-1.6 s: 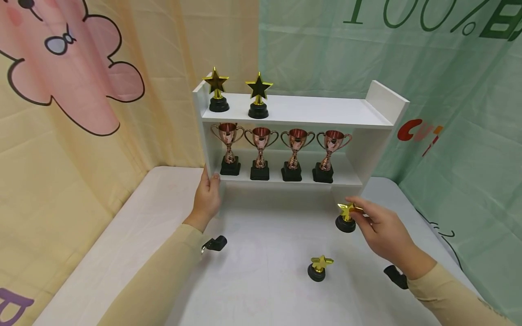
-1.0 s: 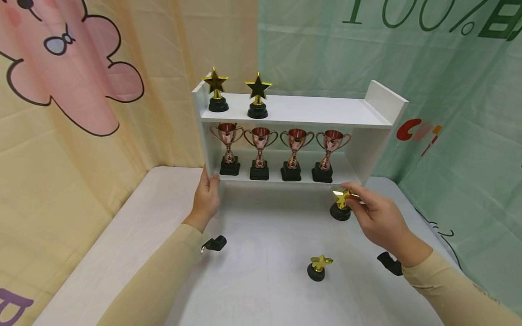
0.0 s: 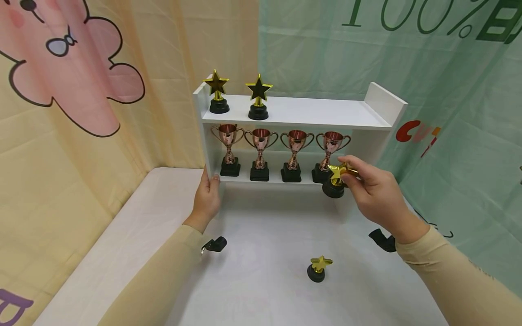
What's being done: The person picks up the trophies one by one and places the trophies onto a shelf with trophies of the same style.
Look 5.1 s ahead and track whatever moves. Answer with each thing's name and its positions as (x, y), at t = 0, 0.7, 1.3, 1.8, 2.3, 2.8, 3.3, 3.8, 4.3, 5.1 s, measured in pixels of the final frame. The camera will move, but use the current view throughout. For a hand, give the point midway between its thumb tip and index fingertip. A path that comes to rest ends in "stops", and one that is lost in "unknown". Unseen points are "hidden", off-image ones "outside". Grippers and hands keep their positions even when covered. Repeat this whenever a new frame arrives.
gold star trophy: (335, 181) (328, 150) (324, 127) (312, 104) (301, 101) (295, 101) stops
right hand: (339, 170) (332, 135) (327, 108) (314, 84) (302, 80) (294, 80) stops

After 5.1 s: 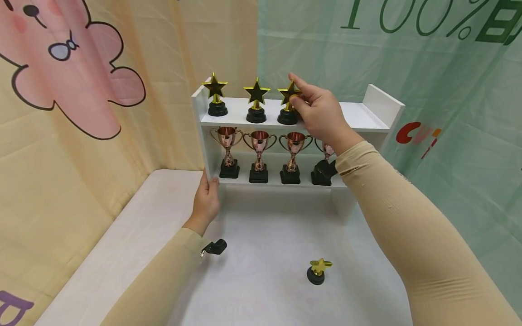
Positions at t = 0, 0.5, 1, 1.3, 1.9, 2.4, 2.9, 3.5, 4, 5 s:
right hand: (288, 84) (288, 84) (288, 85) (289, 85) (289, 85) (289, 86) (289, 86) (290, 85) (290, 85) (308, 86)

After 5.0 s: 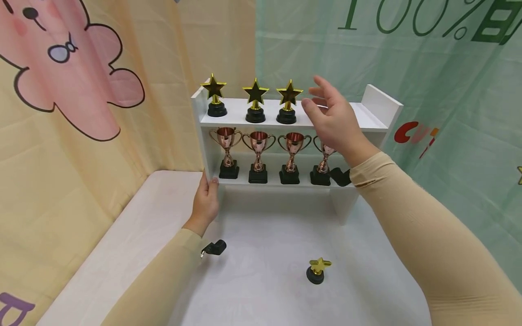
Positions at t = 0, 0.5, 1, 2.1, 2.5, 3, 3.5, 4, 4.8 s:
right hand: (306, 86) (320, 116) (317, 149) (305, 197) (303, 207) (303, 216) (303, 223) (304, 231) (302, 242)

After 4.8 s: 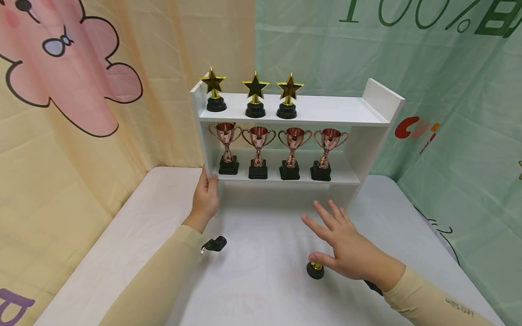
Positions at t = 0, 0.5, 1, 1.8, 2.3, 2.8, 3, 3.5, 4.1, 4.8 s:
right hand: (303, 238) (304, 243) (304, 248) (307, 255) (308, 257) (309, 259) (309, 260) (310, 260) (312, 264) (313, 264)

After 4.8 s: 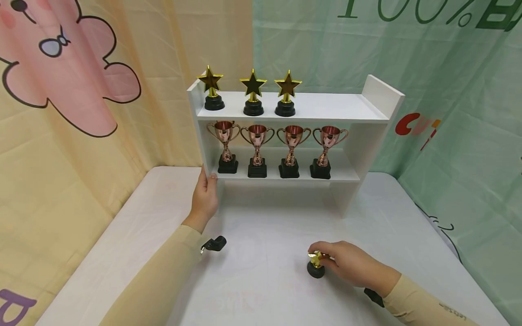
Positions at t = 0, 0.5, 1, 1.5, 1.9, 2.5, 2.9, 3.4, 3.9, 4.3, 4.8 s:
gold star trophy: (316, 264) (318, 261) (320, 249) (323, 233) (326, 223) (327, 209) (328, 194) (333, 169) (336, 149) (334, 135) (334, 121)
right hand: (313, 263) (314, 255) (317, 243) (319, 223) (323, 211) (326, 197) (330, 184) (334, 155) (338, 133) (337, 117) (336, 100)

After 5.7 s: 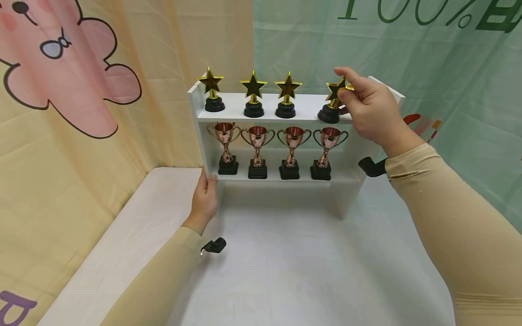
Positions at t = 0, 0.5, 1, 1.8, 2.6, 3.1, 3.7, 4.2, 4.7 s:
gold star trophy: (334, 102) (329, 101) (325, 100) (319, 99) (318, 98) (317, 98) (318, 99) (318, 99) hidden
right hand: (336, 80) (330, 80) (324, 78) (319, 76) stops

